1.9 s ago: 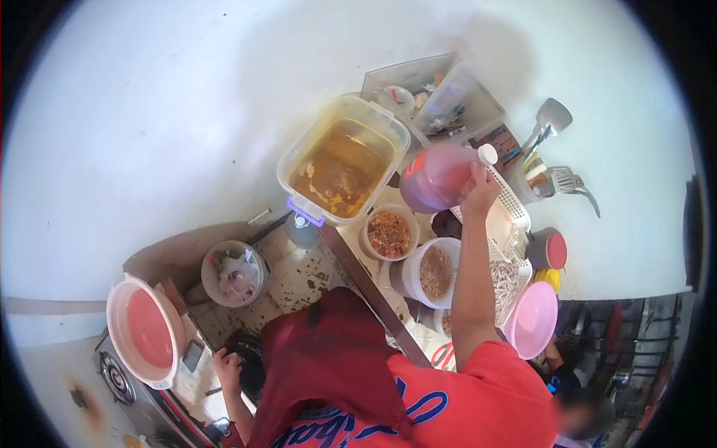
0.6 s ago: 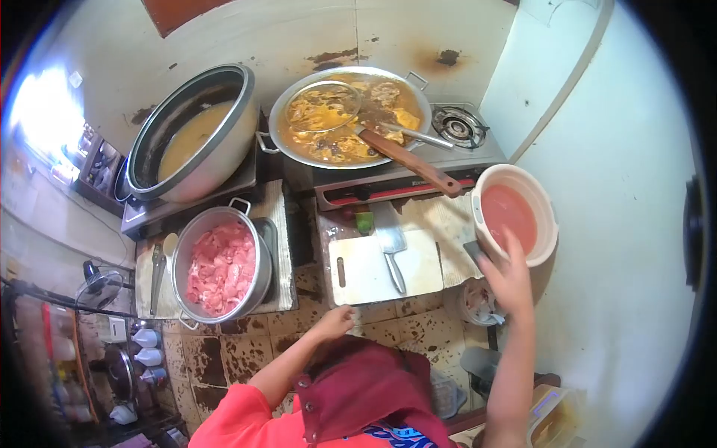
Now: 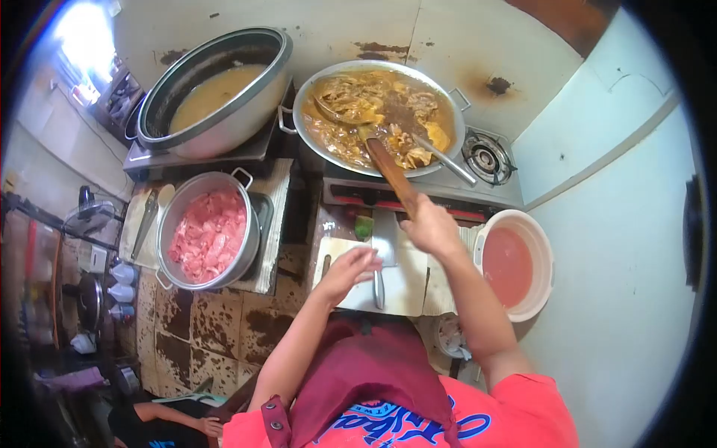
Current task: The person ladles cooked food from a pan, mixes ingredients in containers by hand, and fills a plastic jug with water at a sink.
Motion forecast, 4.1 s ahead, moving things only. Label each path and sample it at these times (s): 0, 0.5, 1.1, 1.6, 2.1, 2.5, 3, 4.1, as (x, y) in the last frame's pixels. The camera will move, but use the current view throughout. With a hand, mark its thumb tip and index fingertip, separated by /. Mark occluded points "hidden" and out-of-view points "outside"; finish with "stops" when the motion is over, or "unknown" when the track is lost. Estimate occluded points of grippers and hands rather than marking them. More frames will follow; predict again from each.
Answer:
wire skimmer with wooden handle: (373, 146) (373, 148) (353, 137) (341, 144) (344, 149) (342, 146) (338, 148) (341, 143)
long metal ladle: (430, 148) (430, 148) (428, 130) (435, 153) (454, 155) (439, 141) (422, 134) (437, 115)
left hand: (370, 254)/(376, 252) (394, 194)/(397, 194) (343, 213)/(353, 208) (316, 226)/(330, 221) (321, 231)/(332, 225) (325, 229)/(335, 224) (320, 231)/(332, 226) (320, 220)/(333, 217)
right hand: (411, 223)/(424, 206) (473, 172)/(485, 165) (465, 177)/(464, 172) (463, 192)/(464, 199) (493, 204)/(489, 210) (479, 204)/(473, 204) (457, 199)/(455, 191) (452, 156)/(458, 151)

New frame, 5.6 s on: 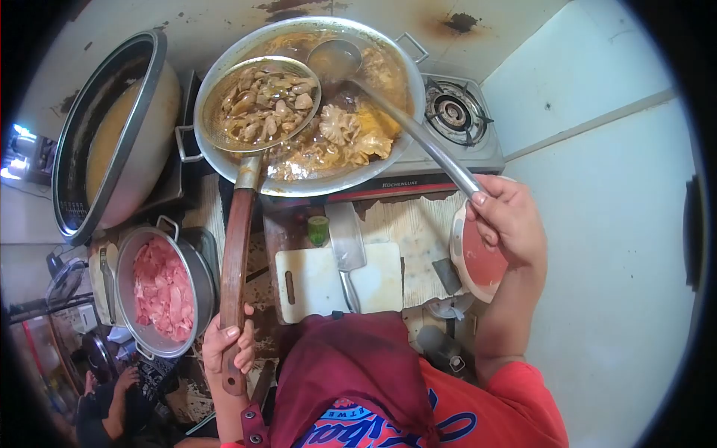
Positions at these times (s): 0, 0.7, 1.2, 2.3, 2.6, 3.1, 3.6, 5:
wire skimmer with wooden handle: (244, 188) (242, 192) (244, 191) (246, 185) (249, 176) (270, 153) (283, 152) (279, 170)
long metal ladle: (403, 121) (394, 87) (412, 99) (416, 96) (424, 106) (410, 101) (340, 106) (356, 118)
left hand: (230, 327)/(247, 309) (231, 329)/(247, 308) (236, 329)/(251, 308) (236, 317)/(251, 297) (244, 301)/(258, 283) (284, 263)/(292, 249) (304, 255)/(309, 241) (294, 267)/(300, 254)
right hand: (477, 193)/(462, 181) (447, 128)/(442, 105) (482, 141)/(466, 137) (466, 168)/(467, 145) (475, 176)/(467, 164) (458, 197)/(464, 168) (387, 201)/(393, 173) (403, 188)/(403, 162)

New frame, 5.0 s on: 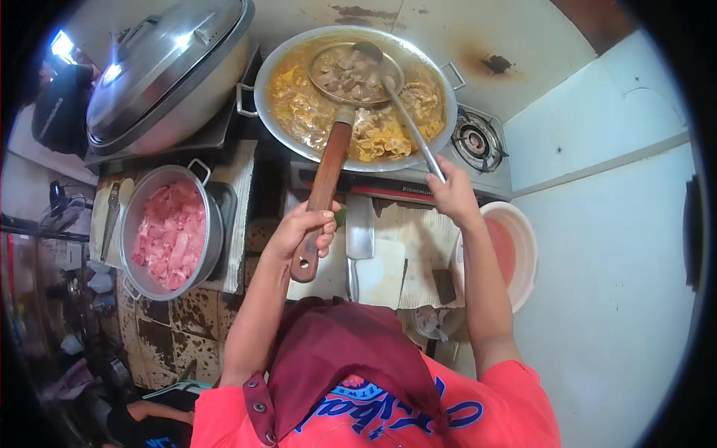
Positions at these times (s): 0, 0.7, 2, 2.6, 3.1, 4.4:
wire skimmer with wooden handle: (341, 130) (344, 136) (343, 132) (336, 111) (323, 98) (314, 128)
long metal ladle: (404, 113) (431, 102) (439, 103) (440, 123) (443, 148) (453, 181)
left hand: (330, 214)/(336, 208) (334, 217)/(342, 209) (330, 219)/(337, 211) (288, 191)/(309, 185) (277, 140)/(312, 141) (279, 203)/(295, 196)
right hand: (431, 177)/(434, 158) (466, 199)/(476, 171) (466, 188)/(476, 166) (462, 155)/(460, 157) (490, 182)/(477, 184) (506, 215)/(491, 216)

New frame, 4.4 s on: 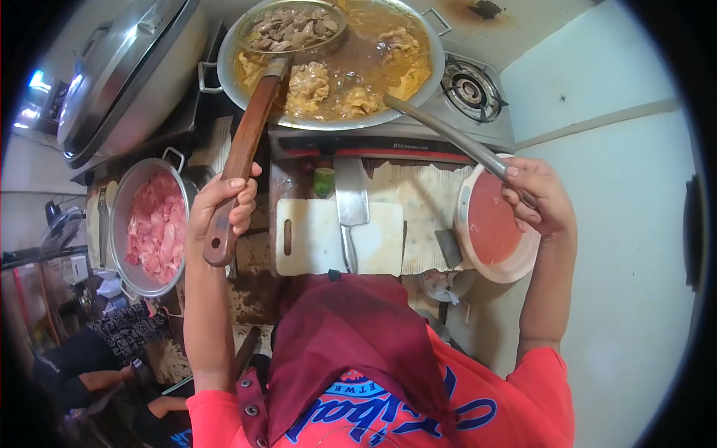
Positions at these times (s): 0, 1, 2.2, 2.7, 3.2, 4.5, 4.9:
wire skimmer with wooden handle: (266, 90) (274, 89) (293, 94) (274, 123) hidden hidden hidden
long metal ladle: (443, 129) (435, 124) (391, 87) (383, 113) hidden hidden hidden
left hand: (237, 179)/(257, 168) (243, 187)/(262, 175) (291, 171)/(304, 165) (262, 200)/(290, 194) (185, 352)/(184, 344) (88, 389)/(85, 384) unknown
right hand: (510, 167)/(492, 169) (504, 226)/(499, 204) (407, 123)/(406, 130) (453, 144)/(462, 129) (167, 360)/(153, 354) (111, 307)/(111, 305) (95, 268)/(97, 263)

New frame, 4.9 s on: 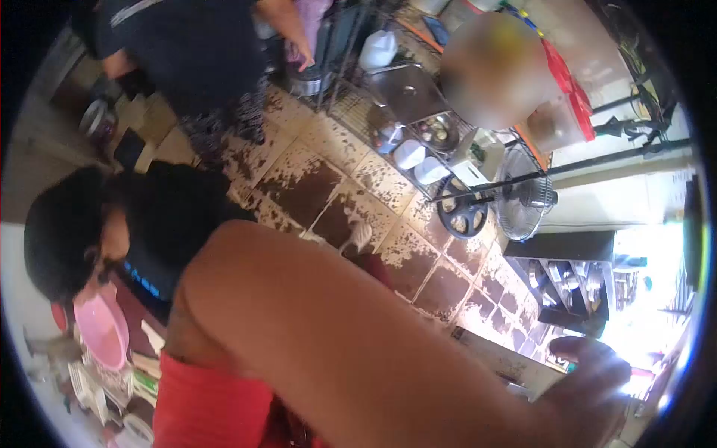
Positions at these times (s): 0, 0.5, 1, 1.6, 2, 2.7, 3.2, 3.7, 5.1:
translucent white cut-open plastic jug: (379, 50) (379, 50) (379, 50) (379, 50) (379, 50) (379, 50) (370, 49) (365, 54) outside
left hand: outside/(556, 443) (419, 156)/(410, 139) (362, 174)/(347, 168) (337, 172)/(326, 173) (344, 147)/(334, 142) (343, 169)/(331, 171) (345, 162)/(334, 165) (325, 164)/(319, 164) outside
right hand: (438, 335)/(440, 335) (428, 201)/(429, 201) (379, 174)/(385, 179) (371, 152)/(373, 153) (381, 161)/(382, 161) (380, 48)/(385, 45) (377, 50)/(381, 47) (382, 54)/(386, 50) outside

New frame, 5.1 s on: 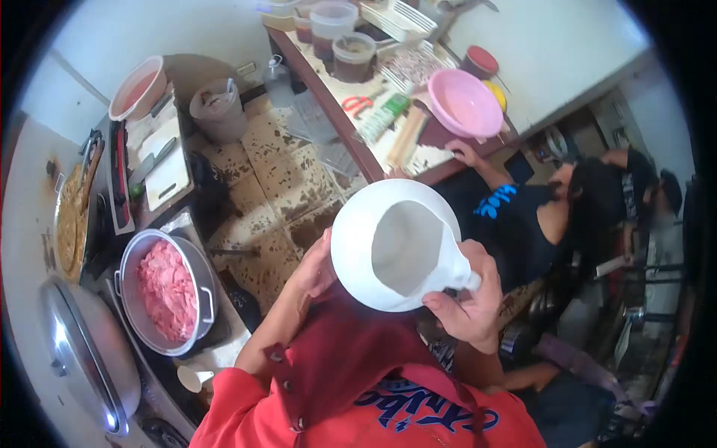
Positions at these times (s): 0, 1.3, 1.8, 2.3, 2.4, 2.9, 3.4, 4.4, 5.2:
translucent white cut-open plastic jug: (398, 245) (362, 51) (352, 53) (355, 50) (354, 49) (352, 47) (348, 45) (335, 5) outside
left hand: (328, 232)/(355, 229) (249, 57)/(250, 60) (240, 56)/(241, 59) (237, 63)/(237, 67) (237, 64)/(237, 68) (239, 69)/(239, 72) (239, 72)/(240, 76) (238, 70)/(240, 74) (227, 88)/(228, 95)
right hand: (424, 294)/(453, 269) (359, 13)/(368, 20) (353, 15)/(362, 23) (352, 16)/(361, 22) (351, 16)/(361, 22) (350, 14)/(359, 19) (347, 12)/(355, 18) outside outside

